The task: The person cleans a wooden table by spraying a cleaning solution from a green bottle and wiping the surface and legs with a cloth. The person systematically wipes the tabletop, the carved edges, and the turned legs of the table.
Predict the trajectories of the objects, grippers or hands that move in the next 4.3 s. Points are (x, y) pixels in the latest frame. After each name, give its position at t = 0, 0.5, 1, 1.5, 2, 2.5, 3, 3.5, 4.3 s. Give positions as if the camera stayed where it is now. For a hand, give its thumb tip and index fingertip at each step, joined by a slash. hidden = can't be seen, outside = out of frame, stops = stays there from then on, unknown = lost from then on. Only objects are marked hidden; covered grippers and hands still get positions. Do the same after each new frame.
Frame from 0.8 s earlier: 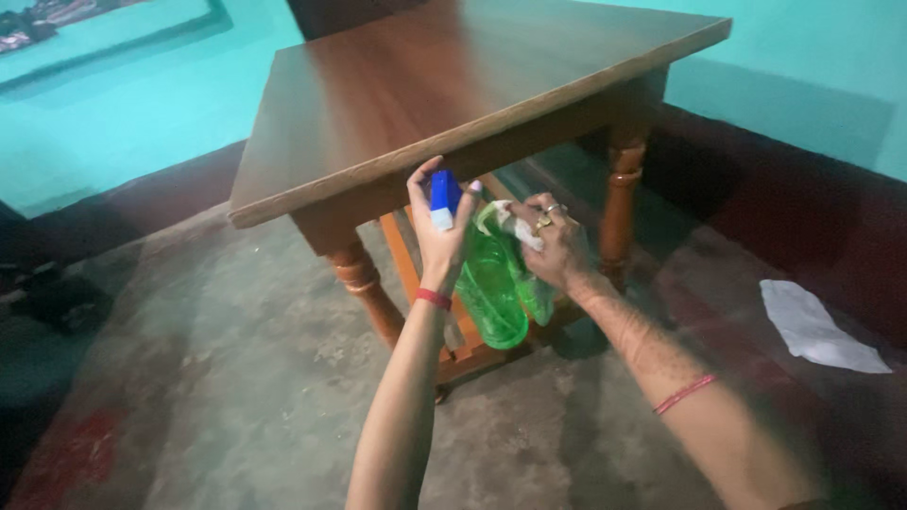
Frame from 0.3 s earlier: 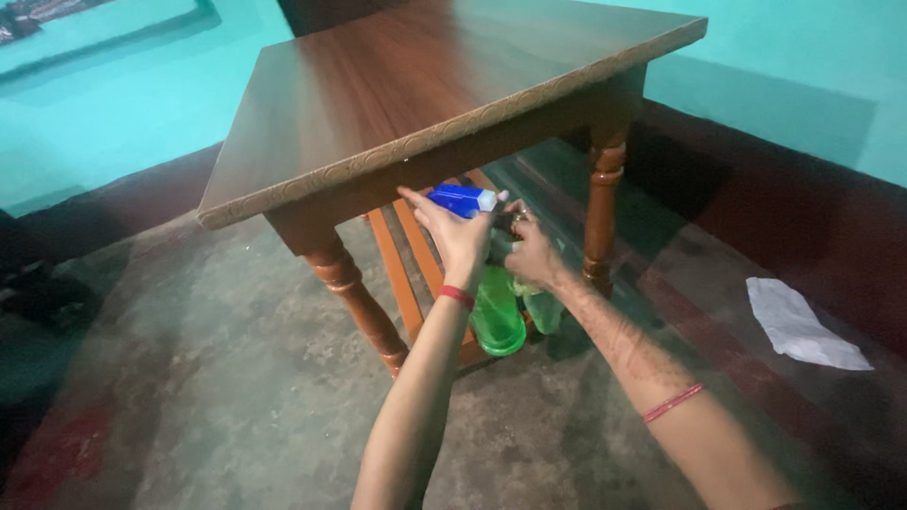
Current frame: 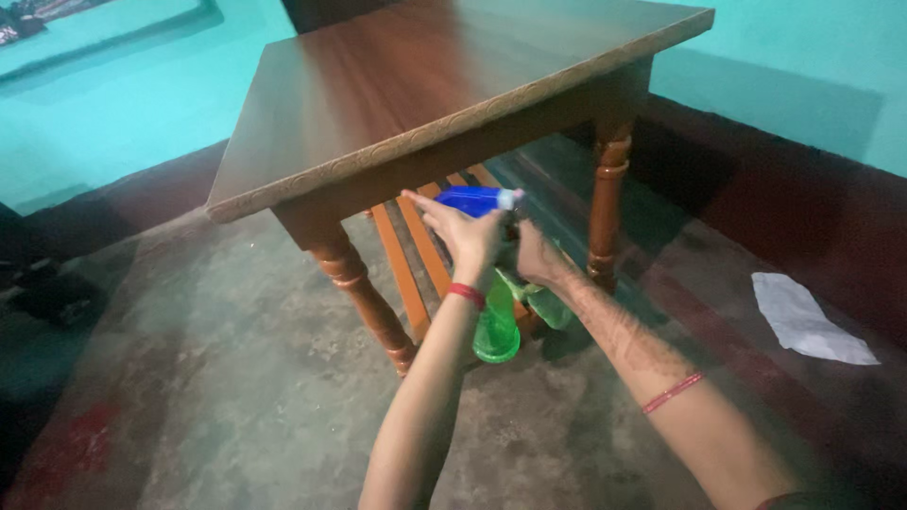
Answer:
green spray bottle with blue nozzle: (495, 290) (480, 296) (446, 281) (436, 284) (539, 249) (571, 270) (570, 269) (570, 290) (366, 339)
green and white cloth: (546, 297) (533, 285) (524, 291) (509, 272) (591, 243) (620, 253) (615, 243) (610, 268) (452, 302)
left hand: (512, 200)/(400, 197) (497, 238)/(487, 203) (434, 198)/(414, 181) (436, 191)/(416, 171) (561, 150)/(541, 132) (589, 180)/(574, 171) (577, 201)/(566, 191) (576, 224)/(569, 222) (333, 253)/(324, 259)
right hand: (489, 255)/(491, 224) (491, 262)/(484, 249) (486, 257)/(473, 227) (495, 234)/(509, 182) (589, 206)/(592, 182) (635, 224)/(641, 205) (621, 223)/(608, 218) (621, 230)/(615, 223) (460, 257)/(449, 244)

